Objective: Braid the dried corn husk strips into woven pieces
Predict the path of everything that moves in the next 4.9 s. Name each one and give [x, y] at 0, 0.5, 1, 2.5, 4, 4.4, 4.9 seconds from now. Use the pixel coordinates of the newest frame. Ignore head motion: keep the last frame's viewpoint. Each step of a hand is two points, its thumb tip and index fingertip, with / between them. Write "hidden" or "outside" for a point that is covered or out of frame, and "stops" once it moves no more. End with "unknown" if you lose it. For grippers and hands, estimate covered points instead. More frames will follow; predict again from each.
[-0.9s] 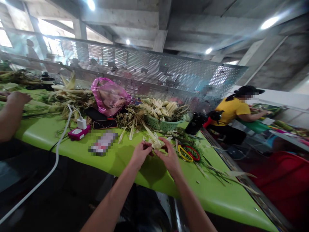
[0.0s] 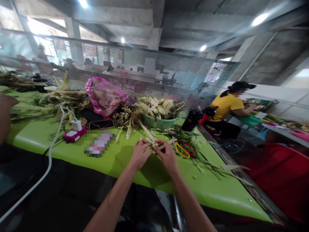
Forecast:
partly woven bunch of corn husk strips: [154, 145] [153, 144] [152, 144] [152, 146] [147, 141] [147, 142] [153, 147]
left hand: [152, 149]/[156, 148] [152, 144]/[151, 148] [151, 145]/[150, 147] [154, 147]/[154, 148] [144, 139]/[145, 142] [144, 140]/[145, 142] [152, 144]/[154, 146]
right hand: [155, 146]/[156, 142] [155, 148]/[160, 140] [157, 147]/[157, 147] [157, 147]/[158, 148] [150, 153]/[151, 155] [152, 152]/[152, 153] [158, 146]/[156, 147]

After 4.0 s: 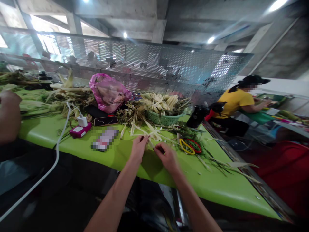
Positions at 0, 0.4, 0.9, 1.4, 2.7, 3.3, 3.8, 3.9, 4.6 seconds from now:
partly woven bunch of corn husk strips: [152, 137] [151, 138] [157, 143] [162, 144] [156, 142] [160, 143] [159, 147] [159, 148] [156, 141]
left hand: [149, 135]/[149, 138] [149, 135]/[149, 138] [157, 140]/[159, 142] [162, 145]/[160, 149] [156, 140]/[156, 144] [159, 145]/[158, 147] [162, 150]/[165, 150] [164, 153]/[166, 153] [155, 139]/[155, 140]
right hand: [155, 148]/[156, 151] [156, 148]/[156, 149] [163, 141]/[161, 143] [168, 141]/[166, 143] [160, 144]/[159, 144] [166, 141]/[170, 139] [161, 142]/[161, 145] [161, 143]/[162, 145] [158, 143]/[158, 145]

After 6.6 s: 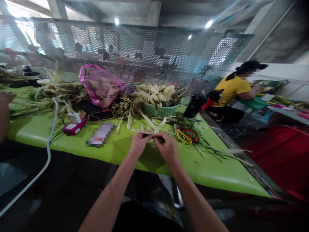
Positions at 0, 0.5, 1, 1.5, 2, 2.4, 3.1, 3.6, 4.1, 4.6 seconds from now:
right hand: [155, 138]/[155, 138] [156, 137]/[156, 138] [156, 136]/[156, 138] [158, 135]/[157, 135] [160, 133]/[159, 134] [158, 136]/[158, 138] [159, 136]/[158, 135] stops

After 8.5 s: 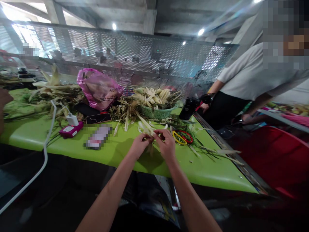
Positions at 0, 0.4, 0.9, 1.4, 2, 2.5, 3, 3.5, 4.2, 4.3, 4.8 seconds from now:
partly woven bunch of corn husk strips: [153, 137] [150, 136] [146, 134] [143, 133] [143, 134] [149, 134] [151, 134] [147, 134] [149, 137] [148, 138] [152, 136]
left hand: [153, 140]/[153, 139] [151, 136]/[150, 136] [147, 134]/[145, 133] [144, 132]/[143, 130] [143, 131]/[143, 131] [148, 134]/[146, 134] [152, 138]/[149, 134] [148, 136]/[145, 133] [152, 140]/[151, 136] [152, 140]/[151, 135] [153, 138]/[151, 135]
right hand: [156, 135]/[155, 134] [153, 137]/[154, 139] [151, 140]/[149, 138] [148, 144]/[140, 141] [145, 144]/[140, 143] [154, 134]/[154, 133] [154, 134]/[155, 133] [152, 140]/[153, 133] [152, 139]/[150, 139] [152, 139]/[150, 139] [154, 136]/[154, 137]

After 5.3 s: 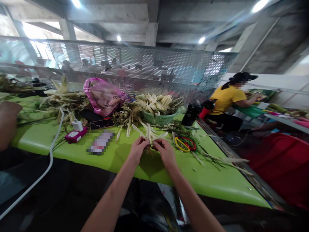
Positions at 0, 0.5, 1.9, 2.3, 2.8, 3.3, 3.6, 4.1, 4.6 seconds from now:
left hand: [151, 141]/[148, 141] [152, 146]/[152, 144] [154, 148]/[155, 149] [153, 147]/[151, 144] [150, 147]/[150, 144] [152, 149]/[151, 145] [152, 149]/[152, 148] [151, 146]/[151, 143] [153, 144]/[153, 143]

